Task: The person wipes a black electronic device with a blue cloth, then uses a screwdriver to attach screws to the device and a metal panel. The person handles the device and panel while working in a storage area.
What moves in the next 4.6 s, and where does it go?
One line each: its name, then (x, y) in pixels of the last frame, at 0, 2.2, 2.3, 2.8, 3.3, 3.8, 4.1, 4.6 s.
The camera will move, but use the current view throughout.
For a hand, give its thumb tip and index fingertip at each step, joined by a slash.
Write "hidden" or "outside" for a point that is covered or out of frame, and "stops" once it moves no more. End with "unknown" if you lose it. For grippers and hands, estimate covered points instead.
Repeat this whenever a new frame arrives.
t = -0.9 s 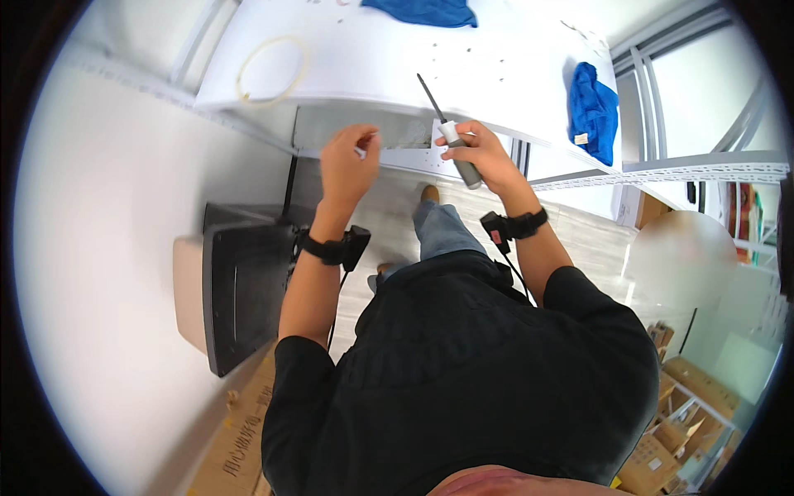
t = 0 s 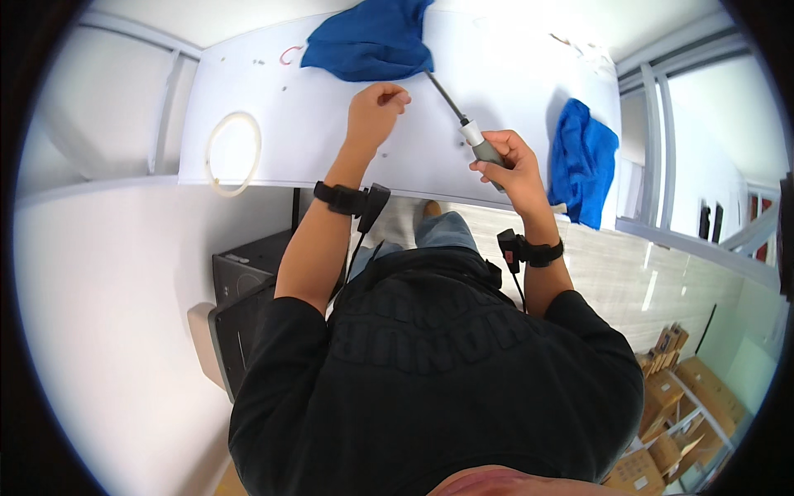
gray-handled screwdriver: (476, 139) (282, 367) (280, 368) (270, 375) (263, 372) stops
small metal screw: (404, 102) (228, 382) (226, 383) (223, 390) stops
left hand: (401, 98)/(403, 99) (225, 374)/(209, 373) (222, 370)/(204, 372) (227, 353)/(214, 351) stops
right hand: (478, 165)/(479, 134) (297, 377)/(284, 361) (295, 378)/(282, 362) (286, 385)/(273, 369) (280, 379)/(267, 364) (275, 379)/(274, 358) (269, 377)/(272, 365) (267, 376)/(268, 360)

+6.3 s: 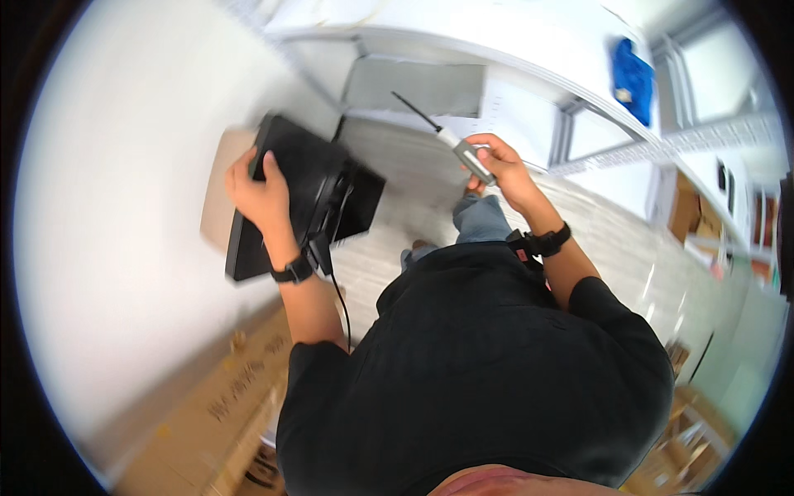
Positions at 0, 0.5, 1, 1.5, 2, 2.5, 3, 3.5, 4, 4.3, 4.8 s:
gray-handled screwdriver: (454, 141) (587, 85) (598, 72) (555, 45) (484, 65) (393, 140) (374, 158) (374, 149) (370, 152) (356, 144) (337, 140)
small metal screw: hidden (557, 21) (544, 24) outside (410, 47) (313, 144) (299, 160) (307, 156) (304, 156) (274, 135) (265, 127)
left hand: (269, 154)/(255, 148) (530, 41)/(526, 35) (540, 29)/(533, 25) (490, 3)/(494, 6) (395, 60)/(402, 57) (312, 150)/(317, 145) (300, 163)/(306, 160) (306, 159)/(311, 156) (302, 158)/(308, 156) (285, 139)/(298, 137) (274, 131)/(259, 114)
right hand: (479, 149)/(465, 145) (598, 98)/(593, 95) (606, 83)/(603, 80) (572, 55)/(564, 49) (505, 68)/(493, 64) (414, 137)/(406, 133) (394, 163)/(387, 153) (397, 154)/(388, 141) (386, 155)/(382, 146) (378, 142)/(369, 140) (355, 148)/(351, 137)

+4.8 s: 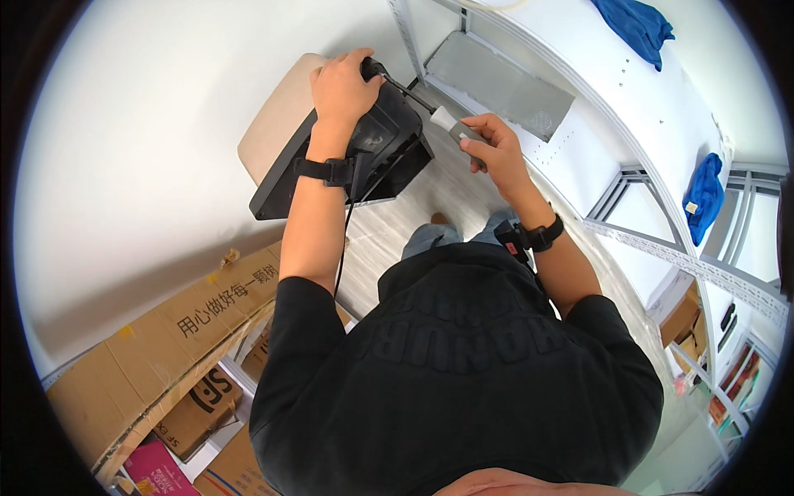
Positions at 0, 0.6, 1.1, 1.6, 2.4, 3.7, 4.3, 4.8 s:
gray-handled screwdriver: (448, 122) (437, 116) (436, 106) (436, 106) (436, 102) (433, 109) (463, 116) (513, 118)
right hand: (464, 141)/(462, 125) (451, 138)/(453, 118) (460, 130)/(479, 105) (459, 127)/(485, 106) (476, 116)/(490, 98) (462, 112)/(465, 110) (493, 126)/(487, 127) (540, 136)/(531, 134)

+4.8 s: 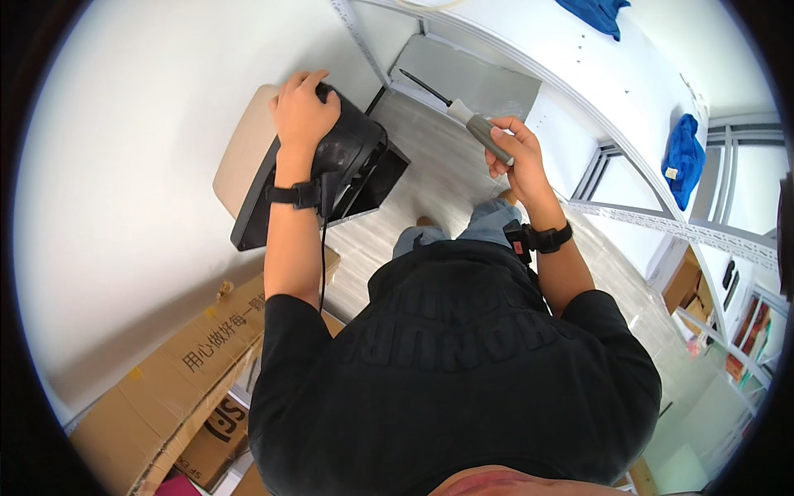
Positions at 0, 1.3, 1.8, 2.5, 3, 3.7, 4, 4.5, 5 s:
gray-handled screwdriver: (465, 115) (629, 118) (549, 96) (446, 146) (432, 138) (403, 146) (399, 147) (395, 145) (394, 143)
small metal screw: (627, 91) (630, 57) (510, 45) (377, 115) (364, 102) (348, 109) stops
left hand: (327, 90)/(324, 73) (589, 57)/(588, 60) (467, 61)/(477, 62) (378, 121)/(389, 121) (387, 143)/(379, 126) (389, 143)/(378, 133) (390, 144)/(379, 134) (377, 141)/(367, 116) (386, 145)/(365, 122)
right hand: (494, 128)/(486, 128) (638, 138)/(634, 122) (570, 108)/(557, 95) (464, 155)/(457, 144) (449, 145)/(441, 137) (417, 158)/(413, 144) (412, 167)/(418, 141) (408, 158)/(415, 146) (411, 154)/(427, 142)

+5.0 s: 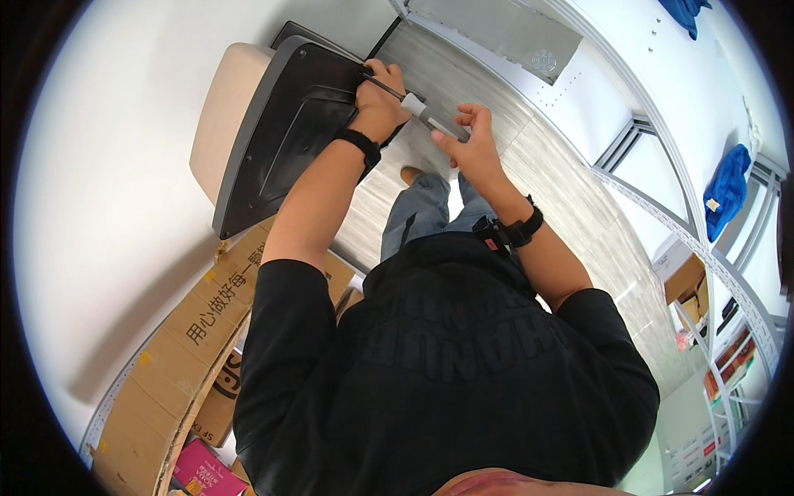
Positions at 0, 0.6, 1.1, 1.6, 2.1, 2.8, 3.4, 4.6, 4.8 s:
gray-handled screwdriver: (419, 109) (419, 111) (417, 113) (495, 130) (635, 99) (685, 99) (604, 73) (316, 252) (307, 247)
small metal screw: (658, 20) (658, 20) (658, 20) (658, 20) (658, 20) (648, 12) outside (230, 242) (228, 239)
left hand: (406, 101)/(382, 72) (410, 102)/(382, 73) (410, 95)/(383, 71) (426, 87)/(413, 69) (566, 26)/(561, 18) (638, 10)/(634, 6) (498, 5)/(510, 5) (248, 224)/(243, 221) (245, 211)/(217, 206)
right hand: (440, 127)/(460, 111) (436, 127)/(454, 112) (453, 119)/(442, 123) (519, 160)/(511, 135) (650, 132)/(642, 103) (692, 124)/(688, 102) (626, 90)/(607, 68) (335, 266)/(321, 242) (326, 263)/(314, 240)

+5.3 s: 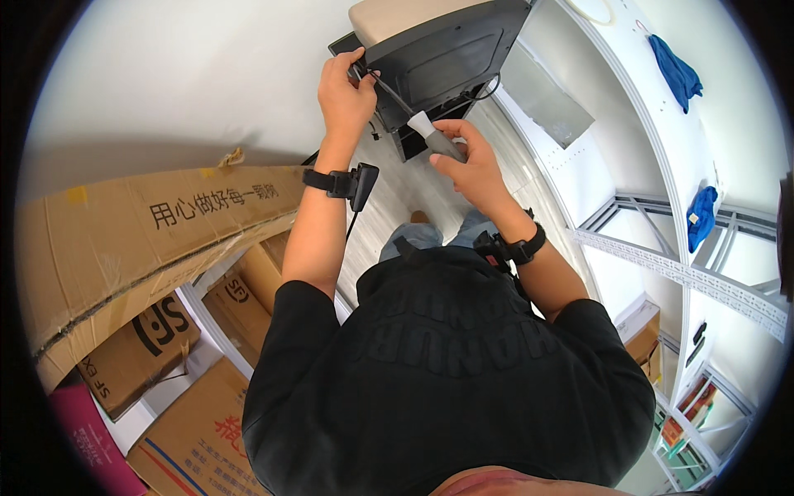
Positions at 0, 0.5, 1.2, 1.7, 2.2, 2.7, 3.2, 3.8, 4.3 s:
gray-handled screwdriver: (426, 129) (417, 125) (427, 127) (422, 129) (422, 129) (421, 131) (428, 131) (476, 144) (572, 130)
left hand: (370, 75)/(362, 53) (369, 74)/(361, 53) (371, 77)/(363, 54) (369, 77)/(363, 54) (367, 75)/(363, 53) (369, 76)/(364, 55) (369, 73)/(364, 54) (366, 72)/(360, 50) (488, 75)/(490, 70)
right hand: (434, 159)/(436, 130) (428, 152)/(441, 124) (436, 138)/(443, 129) (435, 133)/(432, 133) (433, 129)/(432, 133) (422, 138)/(429, 133) (448, 127)/(441, 132) (494, 144)/(488, 146) (578, 149)/(577, 135)

